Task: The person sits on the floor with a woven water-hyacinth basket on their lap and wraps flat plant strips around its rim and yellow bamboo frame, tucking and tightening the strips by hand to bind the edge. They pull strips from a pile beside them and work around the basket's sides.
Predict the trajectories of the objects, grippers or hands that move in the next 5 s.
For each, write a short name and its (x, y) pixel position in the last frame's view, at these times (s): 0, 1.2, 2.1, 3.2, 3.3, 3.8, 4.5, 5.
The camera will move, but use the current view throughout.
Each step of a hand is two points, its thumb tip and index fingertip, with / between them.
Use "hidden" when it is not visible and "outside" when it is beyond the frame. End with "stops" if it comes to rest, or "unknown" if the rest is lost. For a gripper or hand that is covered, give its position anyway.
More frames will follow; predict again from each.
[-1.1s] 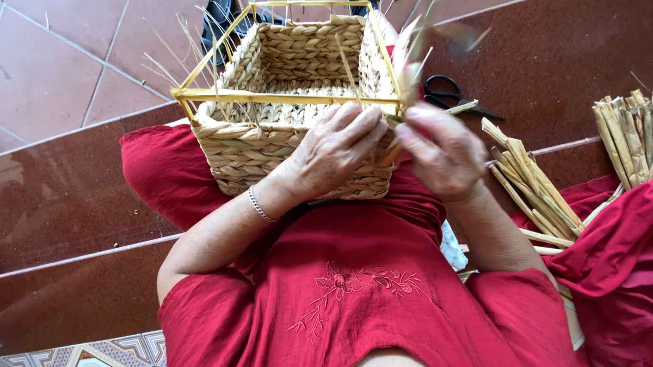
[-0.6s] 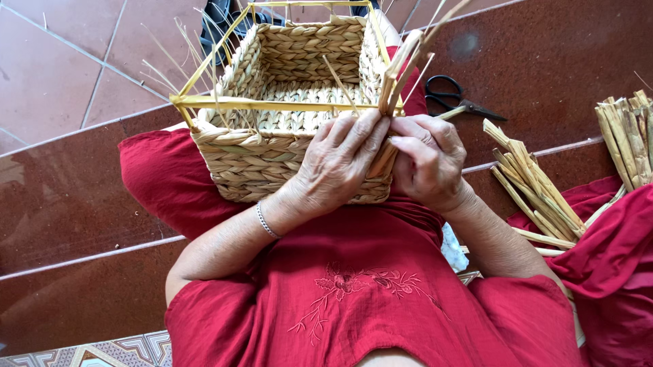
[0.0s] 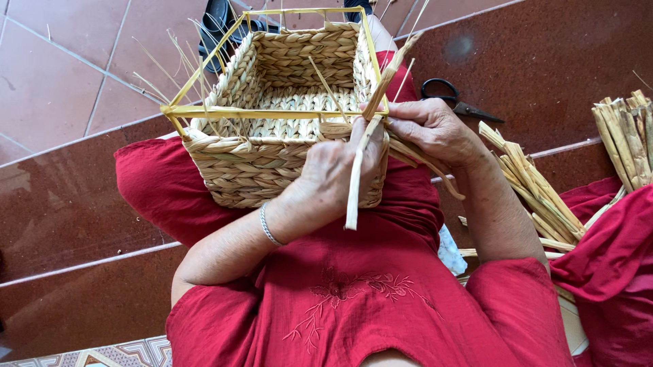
woven basket with yellow frame: (286, 120) (289, 118) (288, 116) (284, 117) (283, 118) (281, 119) (253, 117) (221, 103)
bunch of flat weaving strips: (380, 117) (405, 125) (419, 137) (398, 134) (398, 135) (394, 137) (354, 123) (196, 136)
left hand: (366, 156)/(373, 124) (375, 144)/(379, 116) (362, 144)/(377, 119) (375, 131)/(386, 99) (374, 131)/(385, 99) (363, 126)/(378, 94) (315, 110)/(312, 90) (117, 124)/(102, 101)
right hand: (389, 123)/(372, 110) (442, 77)/(437, 72) (556, 112)/(570, 107) (398, 164)/(404, 134) (400, 164)/(403, 136) (396, 161)/(400, 136) (400, 95)/(383, 92) (304, 28)/(314, 25)

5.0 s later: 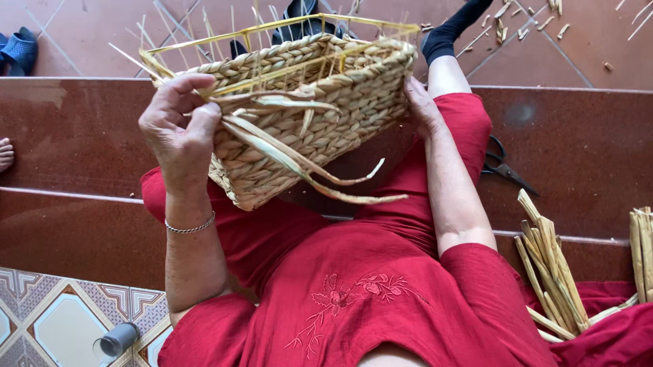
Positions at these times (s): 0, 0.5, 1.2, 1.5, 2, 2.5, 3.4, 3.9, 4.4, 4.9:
woven basket with yellow frame: (301, 110) (389, 115) (416, 134) (427, 143) (425, 141) (426, 136) (433, 141) (446, 168) (415, 172) (407, 168)
bunch of flat weaving strips: (276, 138) (303, 139) (333, 143) (340, 159) (349, 167) (349, 171) (352, 170) (349, 178) (303, 202) (302, 199)
left hand: (210, 104)/(206, 80) (259, 98)/(265, 84) (300, 114)/(303, 108) (313, 131)/(315, 125) (326, 141)/(324, 130) (338, 147)/(349, 131) (345, 134)/(339, 131) (333, 147)/(332, 146) (292, 152)/(294, 142) (292, 146)/(291, 138)
right hand: (398, 65)/(404, 63) (501, 101)/(518, 88) (511, 126)/(539, 115) (526, 151)/(559, 133) (369, 152)/(352, 129) (346, 129)/(337, 125) (370, 145)/(385, 143) (385, 167)/(383, 163) outside outside

